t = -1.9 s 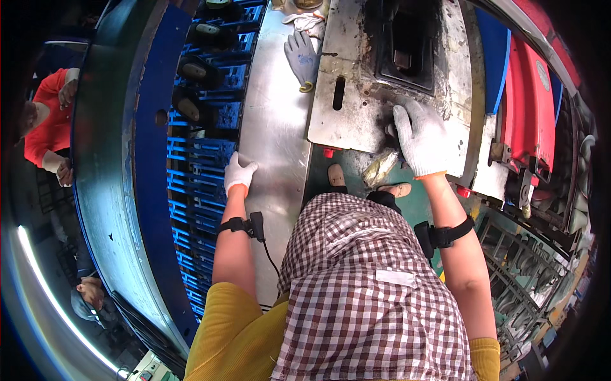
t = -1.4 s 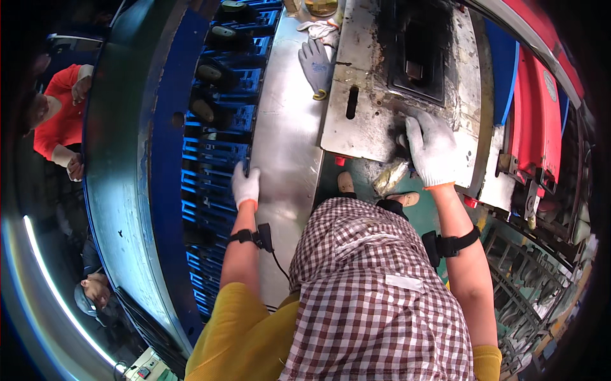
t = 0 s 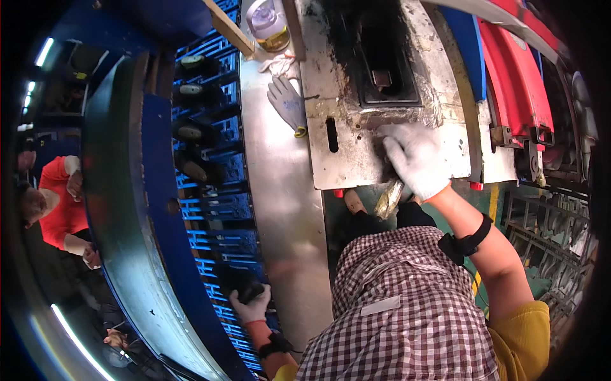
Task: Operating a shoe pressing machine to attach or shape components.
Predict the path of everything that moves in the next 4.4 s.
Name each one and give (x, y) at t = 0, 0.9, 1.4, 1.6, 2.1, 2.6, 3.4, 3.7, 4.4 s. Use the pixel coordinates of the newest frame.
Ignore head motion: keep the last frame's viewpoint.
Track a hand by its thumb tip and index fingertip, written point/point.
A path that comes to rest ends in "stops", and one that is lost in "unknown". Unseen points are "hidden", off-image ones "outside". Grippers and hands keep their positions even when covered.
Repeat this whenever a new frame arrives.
red press lid with black handle: (523, 21) (523, 21) outside (427, 12) (386, 37) (381, 41) (383, 32) stops
red press lid with black handle: (516, 84) (516, 84) (516, 84) (516, 84) (516, 84) (516, 84) (516, 84) (526, 63) (531, 27)
black shoe on green last: (241, 283) (369, 62) (369, 71) (389, 81) hidden hidden hidden hidden hidden
metal latch lever with taped handle: (390, 193) (390, 193) (390, 193) (390, 193) (400, 180) (442, 180) (434, 160) stops
metal latch lever with taped handle: (536, 165) (536, 165) (536, 165) (536, 165) (536, 165) (536, 165) (526, 176) (530, 177) (540, 179)
left hand: (234, 290)/(242, 284) (256, 0)/outside unknown
right hand: (388, 142)/(385, 134) (370, 54)/(372, 35) (367, 62)/(376, 41) (426, 92)/(425, 78) (401, 193)/(379, 190) (453, 184)/(442, 181) (514, 205)/(522, 185) (519, 158)/(523, 145) (537, 129)/(520, 119)

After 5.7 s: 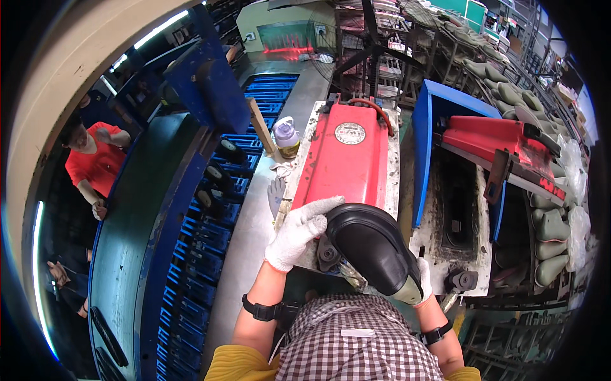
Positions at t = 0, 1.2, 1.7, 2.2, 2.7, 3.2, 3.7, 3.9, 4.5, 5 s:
black shoe on green last: (372, 248) (365, 253) (362, 253) (335, 253) (246, 236) (203, 230) (199, 216) stops
left hand: (327, 219)/(336, 202) (313, 208)/(321, 203) (308, 200)/(315, 194) (274, 204)/(282, 202) (248, 249)/(265, 240) (207, 232)/(203, 231) (194, 220)/(190, 231) (200, 245)/(206, 248) (220, 270)/(215, 266) (212, 270)/(219, 273)
right hand: (417, 254)/(393, 250) (415, 261)/(399, 251) (412, 260)/(393, 248) (389, 243)/(366, 244) (279, 256)/(278, 243) (343, 267)/(339, 248) (348, 268)/(342, 249) (347, 267)/(341, 249) (351, 265)/(357, 259) (351, 262)/(357, 262)

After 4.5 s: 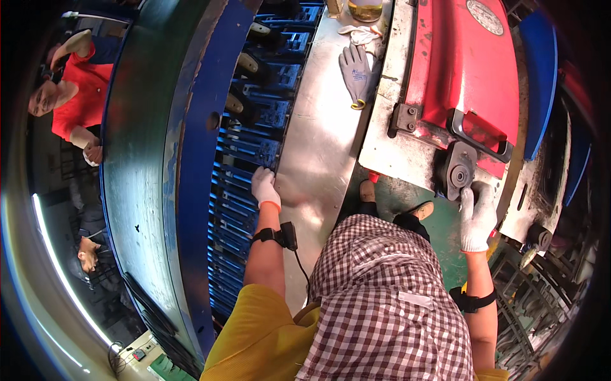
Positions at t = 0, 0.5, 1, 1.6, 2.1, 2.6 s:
black shoe on green last: hidden hidden hidden (225, 214) (236, 215) (467, 155)
left hand: (269, 171)/(262, 165) (258, 171)/(268, 174) (255, 174)/(265, 174) (211, 213)/(220, 214) (227, 221)/(237, 213) (441, 232)/(430, 175)
right hand: (466, 190)/(474, 184) (468, 187)/(471, 185) (467, 185)/(470, 186) (479, 191)/(477, 189) (472, 193)/(475, 190) (457, 251)/(494, 182)

